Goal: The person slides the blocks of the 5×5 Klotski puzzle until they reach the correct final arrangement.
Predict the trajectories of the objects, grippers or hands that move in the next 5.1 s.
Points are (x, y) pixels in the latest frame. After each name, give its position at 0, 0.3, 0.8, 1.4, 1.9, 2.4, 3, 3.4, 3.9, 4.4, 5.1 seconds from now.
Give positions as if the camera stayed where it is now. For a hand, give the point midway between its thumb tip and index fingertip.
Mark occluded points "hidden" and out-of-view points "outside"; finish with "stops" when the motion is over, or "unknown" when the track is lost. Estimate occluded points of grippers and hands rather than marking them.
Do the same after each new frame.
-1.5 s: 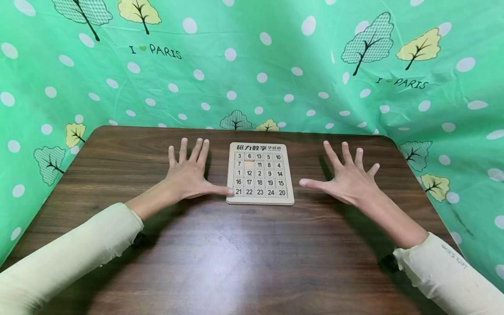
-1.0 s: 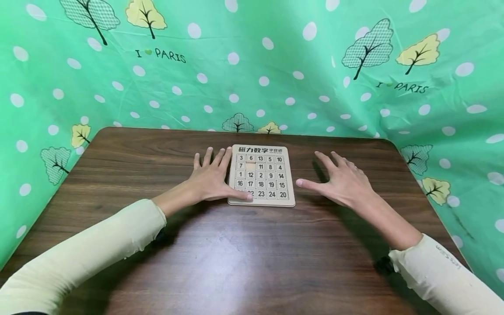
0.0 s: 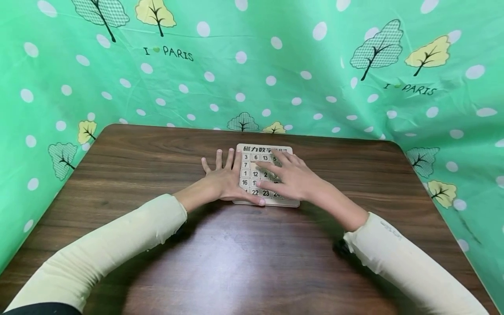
number 7 tile: (246, 165) (247, 165) (256, 165) (256, 165) (256, 165) (255, 165) (259, 170) stops
right hand: (264, 172) (257, 173) (258, 178) (259, 166) (264, 178) (265, 173) (264, 163) (266, 173) (273, 164) (271, 166) (269, 165)

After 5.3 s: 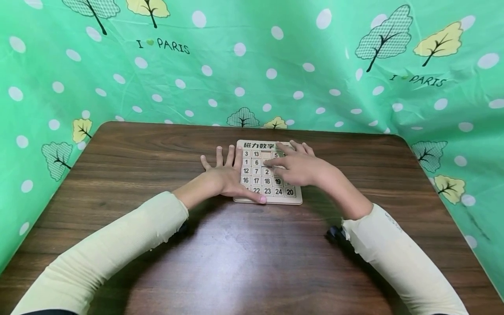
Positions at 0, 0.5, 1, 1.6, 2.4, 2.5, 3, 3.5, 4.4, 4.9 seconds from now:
number 3 tile: (247, 154) (247, 154) (247, 154) (247, 154) (247, 154) (247, 154) (247, 153) (256, 154) (256, 154) (257, 161)
number 13 tile: (256, 154) (256, 154) (256, 154) (256, 154) (257, 155) (257, 157) (256, 162) (253, 162) (248, 162) (246, 162)
right hand: (276, 165) (278, 174) (275, 171) (273, 168) (269, 163) (269, 165) (261, 159) (263, 164) (263, 169) (269, 167)

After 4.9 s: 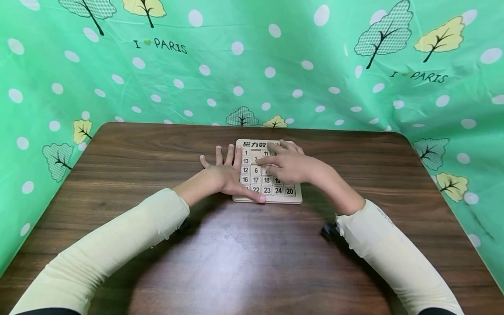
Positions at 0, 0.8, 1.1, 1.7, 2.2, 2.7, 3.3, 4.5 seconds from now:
number 2 tile: (266, 162) (266, 162) (266, 161) (266, 154) (266, 154) (266, 154) (256, 153) (256, 154)
number 11 tile: (266, 153) (256, 153) (256, 153) (256, 153) (256, 154) (256, 162) stops
right hand: (268, 166) (271, 162) (278, 165) (272, 168) (270, 160) (274, 167) (271, 160) (290, 162)

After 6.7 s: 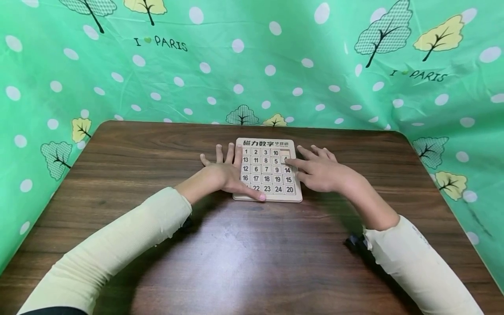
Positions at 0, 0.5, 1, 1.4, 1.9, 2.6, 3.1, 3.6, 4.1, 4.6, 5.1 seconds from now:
number 4 tile: (286, 158) (285, 153) (285, 153) (285, 153) (280, 152) (275, 153) stops
number 5 tile: (276, 161) (277, 161) (286, 161) (286, 161) (286, 161) (285, 154) (285, 153) (285, 153) (285, 153) hidden hidden
right hand: (297, 167) (289, 167) (292, 160) (288, 169) (293, 158) (297, 159) (289, 166) (289, 165) (290, 166) (269, 167) (275, 171)

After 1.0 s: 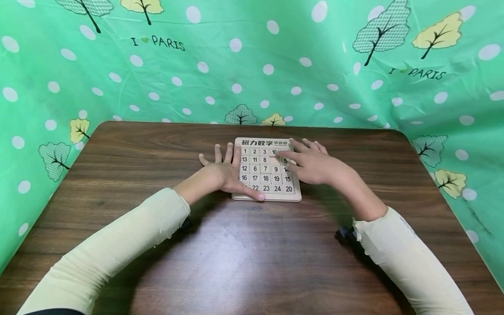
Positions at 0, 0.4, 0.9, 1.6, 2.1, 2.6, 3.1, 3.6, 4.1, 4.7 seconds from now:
number 4 tile: (284, 152) (284, 152) (279, 152) (274, 152) stops
number 11 tile: (254, 160) (254, 160) (254, 160) (254, 160) (254, 160) (254, 160) (254, 160) (256, 160) (265, 160) (265, 160)
right hand: (291, 160) (287, 168) (292, 157) (296, 158) (288, 166) (288, 164) (289, 166) (268, 166) (274, 171) (262, 170)

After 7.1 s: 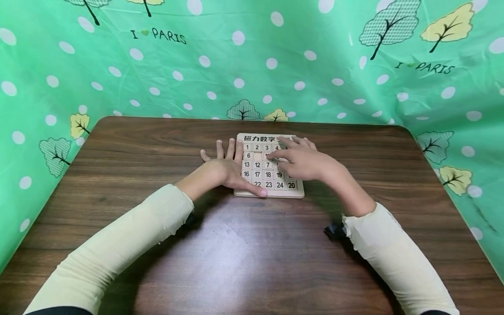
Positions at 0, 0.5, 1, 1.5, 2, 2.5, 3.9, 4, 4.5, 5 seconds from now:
number 7 tile: (268, 164) (268, 165) (267, 156) (267, 156) (267, 156) (268, 156) (258, 155) stops
number 11 tile: (268, 156) (257, 156) (257, 156) (257, 156) (257, 160) (258, 164) stops
number 12 tile: (257, 164) (257, 164) (257, 164) (268, 165) (268, 165) (269, 165) (268, 165) (268, 165) (268, 156) (268, 156)
right hand: (279, 161) (279, 169) (279, 166) (284, 168) (272, 168) (283, 162) (286, 169) (285, 168) (291, 166) (274, 172)

